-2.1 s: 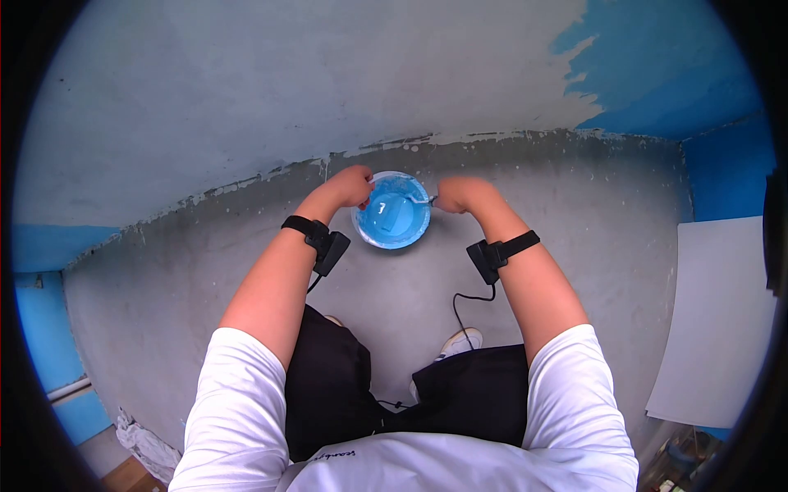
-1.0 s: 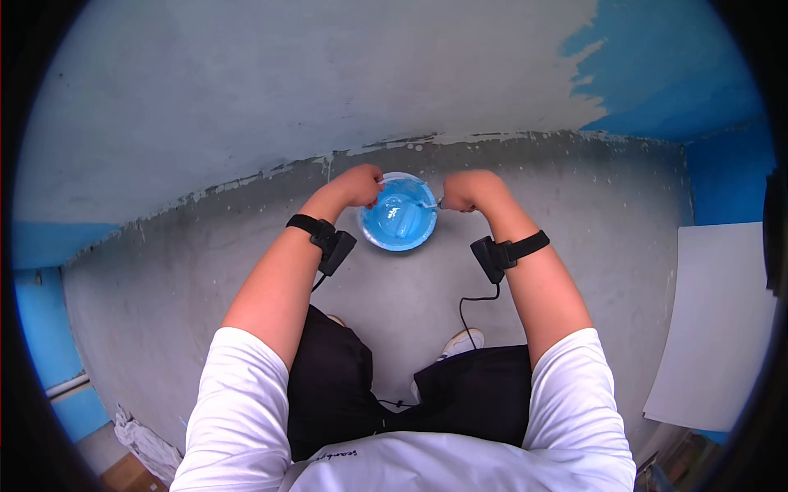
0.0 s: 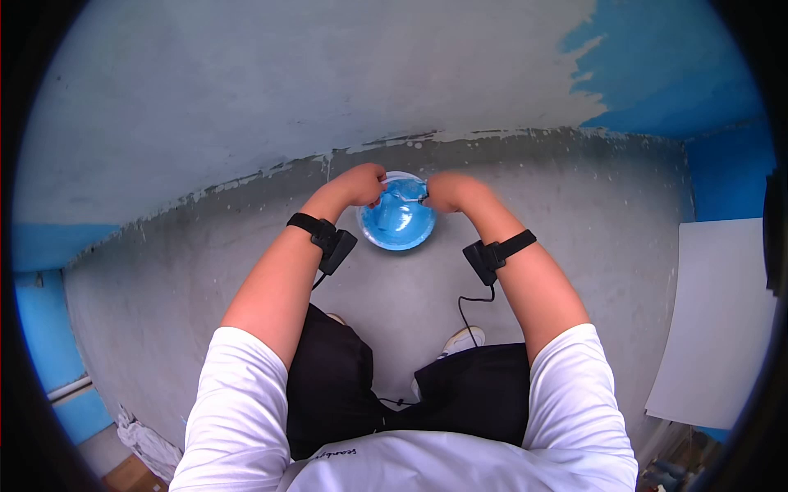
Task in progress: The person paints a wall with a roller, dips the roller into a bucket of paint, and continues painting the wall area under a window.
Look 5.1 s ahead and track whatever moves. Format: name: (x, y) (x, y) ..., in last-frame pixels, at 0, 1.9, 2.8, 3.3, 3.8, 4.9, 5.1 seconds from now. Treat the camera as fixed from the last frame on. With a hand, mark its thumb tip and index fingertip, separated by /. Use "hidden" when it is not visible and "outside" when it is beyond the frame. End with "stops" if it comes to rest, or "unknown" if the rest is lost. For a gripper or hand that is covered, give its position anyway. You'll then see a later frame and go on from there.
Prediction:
small paint roller: (412, 197) (408, 206) (403, 203) (409, 203) (427, 201) (445, 207) (442, 204)
right hand: (443, 206)/(440, 204) (438, 211)/(439, 211) (430, 207)/(437, 207) (455, 205)/(443, 194) (457, 203)/(467, 201) (476, 211)/(490, 217) (476, 210)/(490, 216)

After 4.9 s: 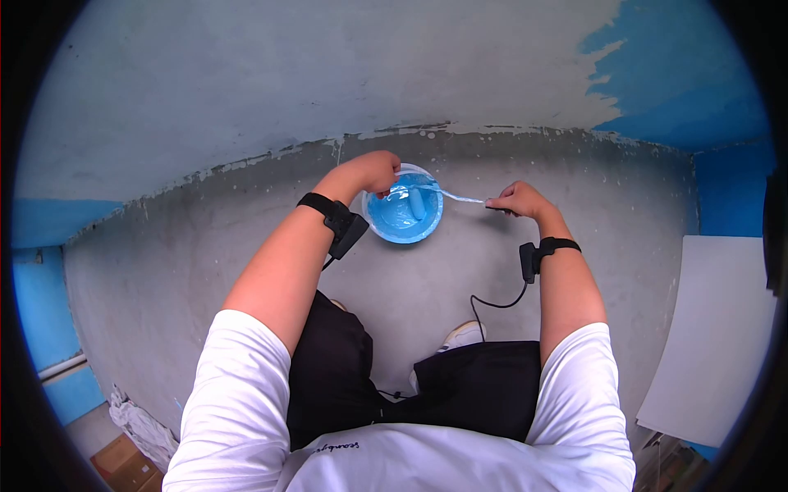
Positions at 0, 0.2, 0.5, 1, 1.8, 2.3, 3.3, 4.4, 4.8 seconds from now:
small paint roller: (457, 198) (454, 194) (454, 194) (460, 198) (458, 198) (455, 196) (457, 203) outside hidden
left hand: (397, 177)/(392, 180) (397, 178)/(392, 181) (395, 178)/(391, 181) (387, 183)/(392, 181) (389, 188)/(393, 191) (396, 182)/(393, 186) (402, 200)/(400, 204) unknown
right hand: (488, 204)/(501, 210) (488, 203)/(501, 210) (488, 204)/(501, 210) (489, 206)/(504, 213) (490, 206)/(504, 212) (488, 206)/(503, 213) (488, 216)/(498, 214) (685, 58)/(690, 70) unknown

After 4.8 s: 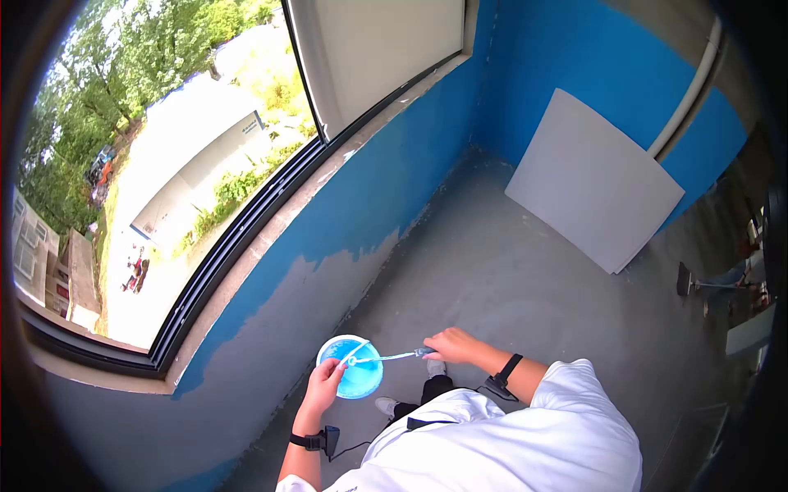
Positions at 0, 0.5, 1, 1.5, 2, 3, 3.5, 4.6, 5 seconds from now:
small bucket of blue paint: (350, 367) (358, 350) (380, 329) (395, 314) (401, 315) (407, 318) (416, 315) (410, 305) (393, 309)
small paint roller: (392, 357) (396, 344) (413, 325) (429, 310) (435, 311) (435, 317) (444, 316) (442, 320) (429, 320)
left hand: (345, 366)/(347, 368) (348, 344)/(349, 345) (364, 324)/(369, 322) (377, 312)/(380, 309) (385, 312)/(389, 308) (392, 317)/(395, 311) (400, 314)/(404, 308) (401, 301)/(409, 297) (385, 303)/(393, 298)
right hand: (426, 357)/(434, 347) (433, 344)/(439, 336) (449, 324)/(455, 319) (463, 316)/(469, 314) (466, 319)/(472, 318) (465, 320)/(469, 319) (476, 319)/(479, 320) (471, 333)/(475, 332) (457, 335)/(464, 339)

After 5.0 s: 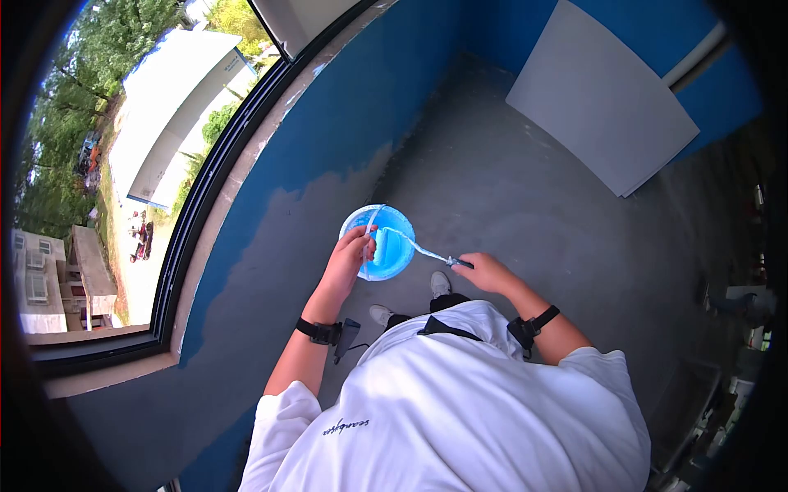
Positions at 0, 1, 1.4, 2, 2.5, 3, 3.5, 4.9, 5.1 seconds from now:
small bucket of blue paint: (377, 242) (316, 266) (283, 287) (260, 312) (267, 363) (327, 422) (337, 415) (383, 427) (383, 425)
small paint roller: (422, 250) (374, 252) (340, 258) (298, 232) (289, 205) (302, 202) (306, 172) (304, 197) (299, 200)
left hand: (366, 236)/(377, 229) (304, 253)/(313, 248) (271, 264)/(283, 263) (246, 297)/(258, 294) (252, 365)/(260, 364) (303, 430)/(311, 430) (316, 442)/(325, 438) (370, 459)/(378, 452) (371, 456)/(379, 449)
right hand: (455, 267)/(463, 270) (407, 270)/(415, 277) (375, 272)/(382, 281) (329, 247)/(333, 260) (310, 209)/(315, 222) (320, 207)/(322, 217) (329, 181)/(327, 190) (317, 204)/(318, 211) (312, 205)/(313, 212)

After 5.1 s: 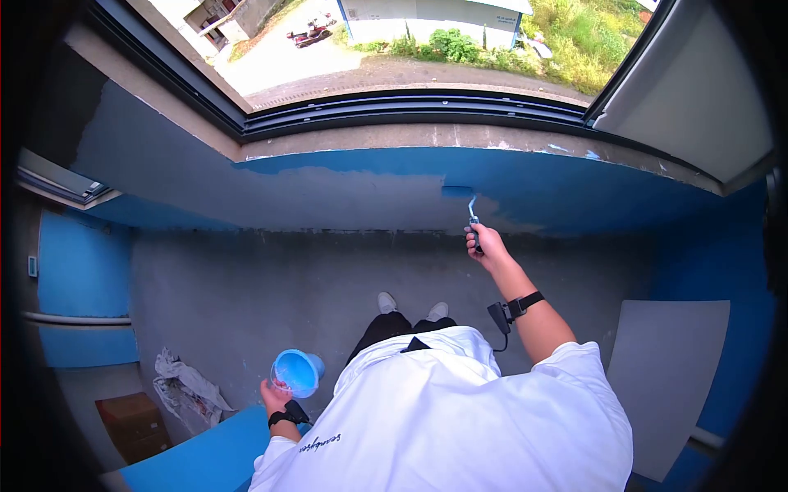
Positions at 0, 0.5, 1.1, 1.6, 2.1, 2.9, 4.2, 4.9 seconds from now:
small bucket of blue paint: (298, 373) (297, 364) (288, 347) (287, 352) (285, 342) (288, 345) (285, 342) (282, 357)
small paint roller: (472, 210) (449, 204) (427, 205) (412, 211) (421, 206) (420, 210) (386, 204) (405, 195)
left hand: (263, 377)/(274, 380) (271, 364)/(279, 368) (267, 350)/(274, 352) (267, 351)/(274, 354) (267, 346)/(274, 348) (269, 347)/(275, 350) (267, 345)/(274, 347) (263, 359)/(268, 362)
right hand: (474, 225)/(468, 230) (459, 227)/(451, 230) (439, 221)/(429, 226) (421, 217)/(413, 223) (436, 223)/(426, 226) (427, 219)/(419, 223) (395, 222)/(389, 227) (421, 220)/(411, 224)

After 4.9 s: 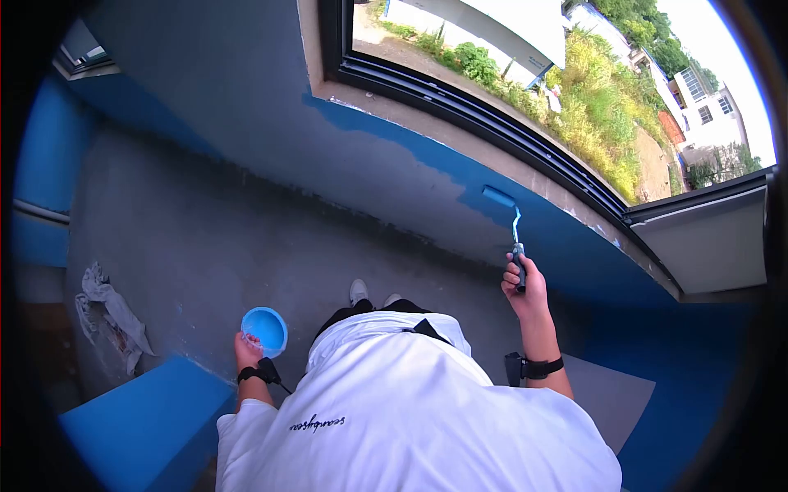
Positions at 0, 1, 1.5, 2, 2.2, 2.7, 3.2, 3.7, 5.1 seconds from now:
small bucket of blue paint: (264, 332) (270, 358) (257, 348) (223, 292) (220, 269) (224, 265) (219, 276) (227, 280) (230, 284)
small paint roller: (515, 229) (516, 236) (465, 221) (465, 207) (453, 209) (471, 209) (452, 210) (465, 201) (453, 197)
left hand: (240, 330)/(246, 335) (234, 359)/(243, 363) (222, 346)/(232, 351) (204, 285)/(209, 291) (199, 264)/(204, 270) (197, 252)/(203, 260) (191, 266)/(198, 273) (197, 271)/(205, 278) (206, 278)/(212, 284)
right hand: (522, 256)/(511, 256) (513, 262)/(506, 267) (460, 230)/(456, 235) (464, 232)/(456, 234) (450, 223)/(443, 226) (470, 241)/(462, 243) (447, 225)/(442, 230) (461, 221)/(453, 225) (455, 219)/(446, 224)

